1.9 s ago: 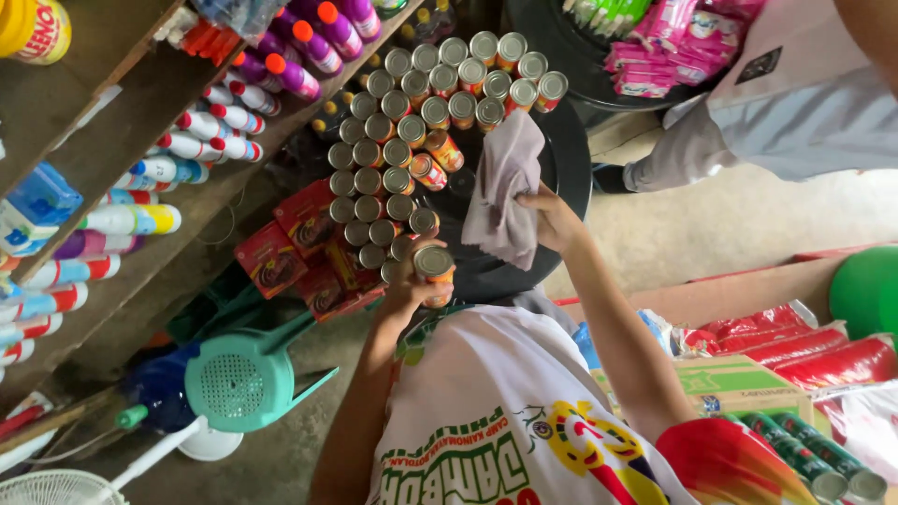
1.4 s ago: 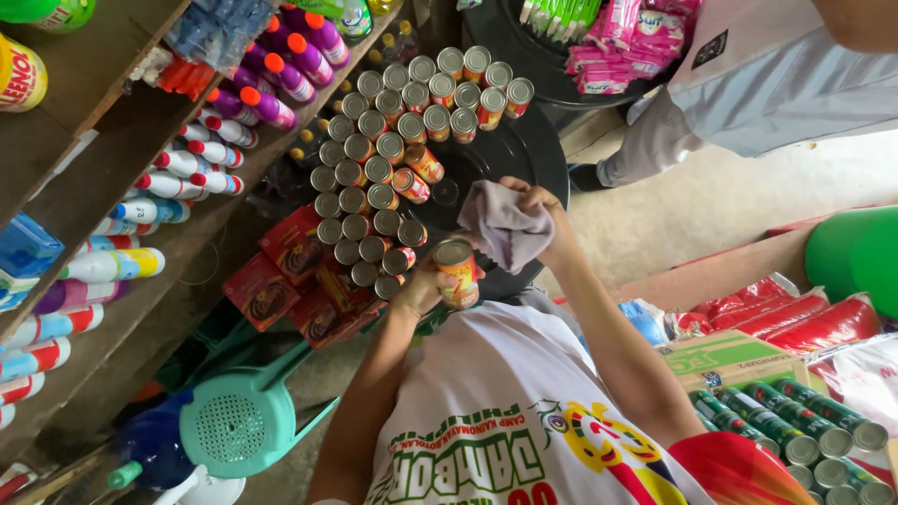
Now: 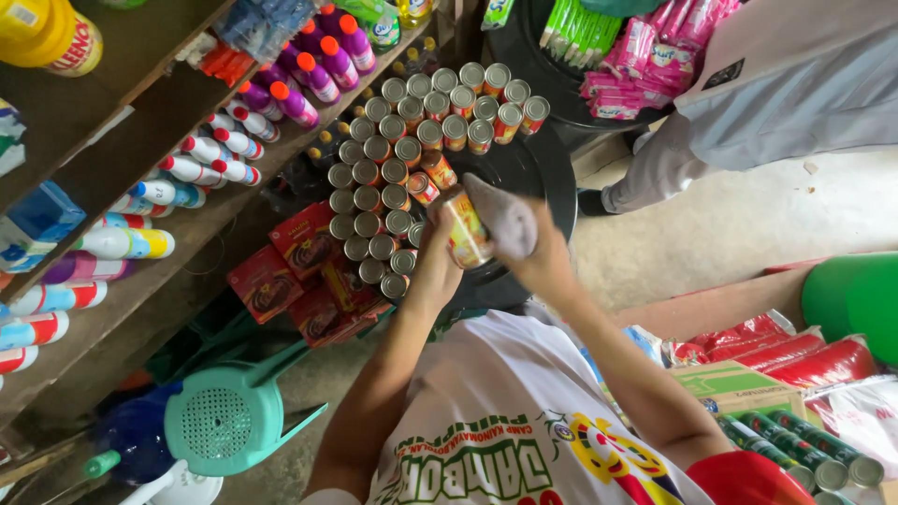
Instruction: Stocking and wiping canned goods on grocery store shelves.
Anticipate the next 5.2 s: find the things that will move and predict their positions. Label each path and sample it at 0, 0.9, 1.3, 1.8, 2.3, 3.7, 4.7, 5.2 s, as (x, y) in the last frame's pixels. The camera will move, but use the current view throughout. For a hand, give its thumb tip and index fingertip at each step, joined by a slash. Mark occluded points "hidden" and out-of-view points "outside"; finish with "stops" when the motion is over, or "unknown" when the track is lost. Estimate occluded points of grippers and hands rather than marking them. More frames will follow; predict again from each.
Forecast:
pale lilac cloth: (502, 216) (527, 187) (512, 194) (488, 186) (465, 183) (495, 238) (513, 250) (523, 230)
red and orange Lucky 7 can: (463, 229) (488, 220) (480, 214) (462, 218) (446, 218) (465, 222) (484, 225) (488, 225)
left hand: (450, 220)/(462, 192) (463, 192)/(493, 180) (456, 199)/(483, 183) (429, 205)/(454, 188) (412, 198)/(442, 181) (440, 211)/(469, 201) (490, 245)/(487, 199) (483, 240)/(493, 199)
right hand: (490, 246)/(513, 195) (500, 215)/(540, 156) (491, 221)/(517, 178) (478, 216)/(490, 167) (457, 213)/(464, 167) (487, 264)/(502, 221) (524, 273)/(501, 233) (526, 254)/(513, 214)

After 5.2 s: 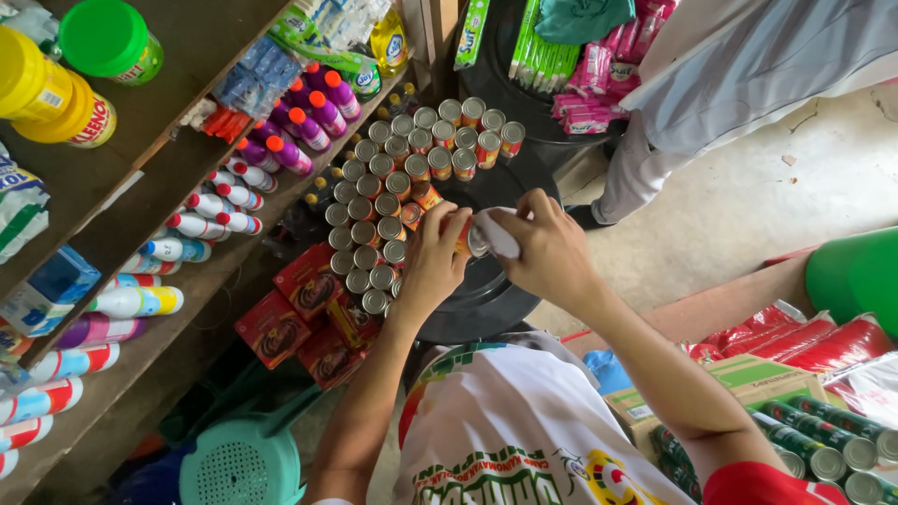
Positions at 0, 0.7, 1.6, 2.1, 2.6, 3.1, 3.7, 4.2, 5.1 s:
pale lilac cloth: (497, 233) (502, 236) (481, 267) (487, 257) (487, 245) (500, 241) (495, 247) (491, 252) (487, 251)
red and orange Lucky 7 can: (467, 234) (469, 239) (450, 217) (453, 219) (448, 218) (453, 222) (452, 217) stops
left hand: (465, 249)/(467, 209) (479, 257)/(475, 215) (431, 219)/(451, 212) (438, 222)/(456, 218) (438, 219)/(461, 214) (443, 219)/(456, 211) (440, 217)/(452, 209) (441, 216)/(449, 209) (437, 215)/(444, 206)
right hand: (504, 255)/(485, 219) (503, 243)/(497, 206) (491, 284)/(472, 248) (485, 263)/(475, 235) (488, 254)/(479, 221) (496, 249)/(485, 216) (493, 253)/(486, 224) (491, 258)/(481, 228) (488, 251)/(475, 226)

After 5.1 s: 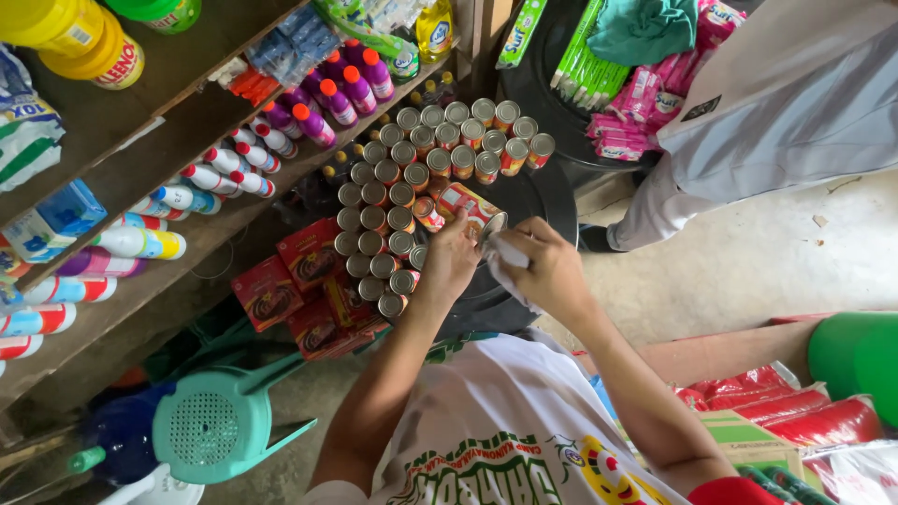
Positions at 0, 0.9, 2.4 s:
pale lilac cloth: (505, 260) (530, 264) (512, 240)
left hand: (459, 214)/(467, 205) (471, 225)/(484, 216) (453, 224)/(454, 194)
right hand: (506, 260)/(498, 232) (529, 261)/(518, 234) (503, 253)/(513, 222)

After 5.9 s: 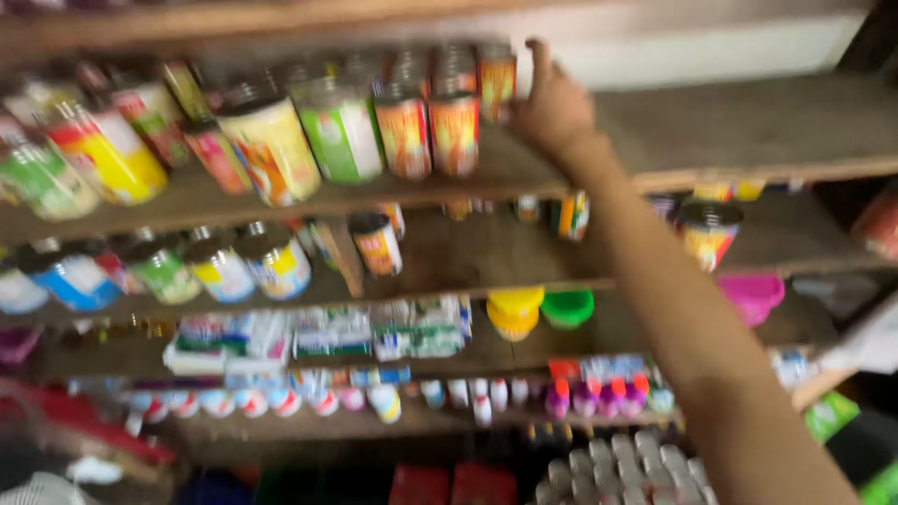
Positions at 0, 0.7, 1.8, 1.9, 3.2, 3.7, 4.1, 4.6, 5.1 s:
red and orange Lucky 7 can: hidden (586, 497) outside outside outside outside outside outside outside
right hand: (504, 109)/(536, 45) outside outside outside outside outside outside outside outside

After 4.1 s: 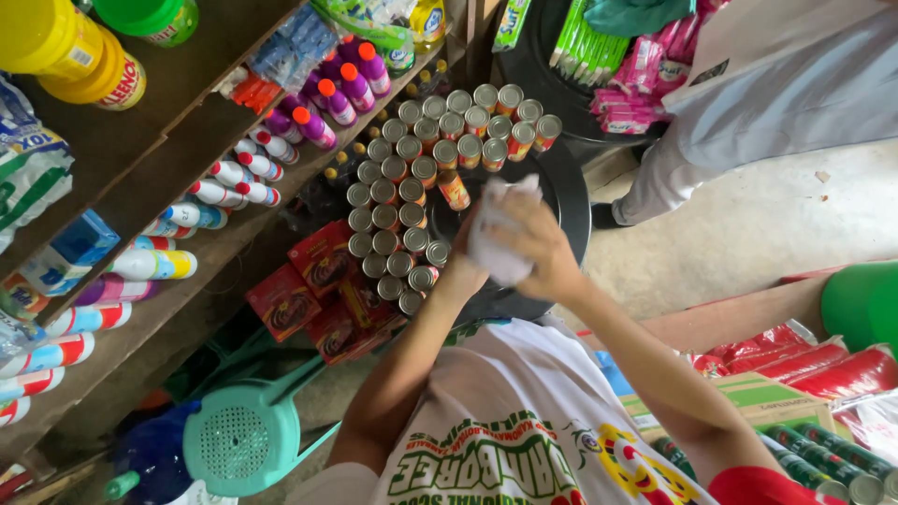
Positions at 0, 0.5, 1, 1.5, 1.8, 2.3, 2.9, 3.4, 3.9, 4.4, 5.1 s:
pale lilac cloth: (498, 234) (492, 235) (496, 236) (496, 239) (506, 235) (515, 228) (522, 222) (522, 243) (527, 229) (528, 213) (511, 232)
red and orange Lucky 7 can: (477, 231) (478, 214) (480, 196) (478, 196) (476, 207) (476, 207) (476, 215) (492, 213) (489, 215) (477, 214) (456, 202)
left hand: (476, 210)/(507, 201) (464, 199)/(501, 198) (467, 194)/(502, 188) (466, 199)/(490, 187) (455, 192)/(490, 185) (467, 204)/(488, 181) (494, 239)/(479, 186) (489, 236)/(486, 186) (496, 240)/(497, 194) (491, 237)/(484, 186) (440, 203)/(460, 189)
right hand: (497, 266)/(489, 229) (484, 262)/(485, 227) (488, 260)/(490, 225) (489, 263)/(490, 225) (504, 253)/(506, 211) (512, 245)/(515, 204) (522, 247)/(514, 203) (520, 248)/(515, 214) (520, 227)/(521, 200) (522, 194)/(523, 171) (512, 227)/(507, 201)

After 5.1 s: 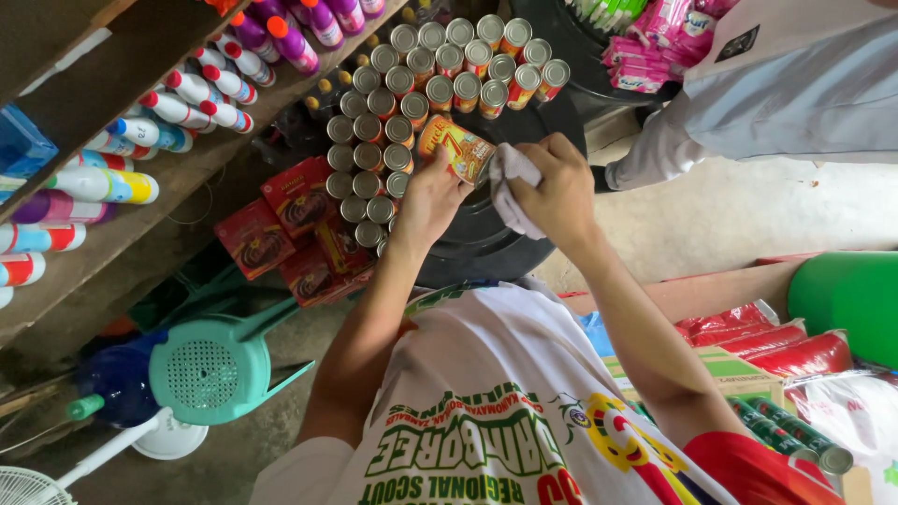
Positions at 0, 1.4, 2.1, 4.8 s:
pale lilac cloth: (514, 188) (493, 181) (495, 202) hidden
red and orange Lucky 7 can: (456, 149) (414, 170) (444, 172) hidden
left hand: (439, 147)/(463, 135) (379, 168)/(416, 140) (418, 173)/(432, 143) unknown
right hand: (515, 182)/(514, 153) (488, 183)/(496, 156) (480, 172)/(470, 171) unknown

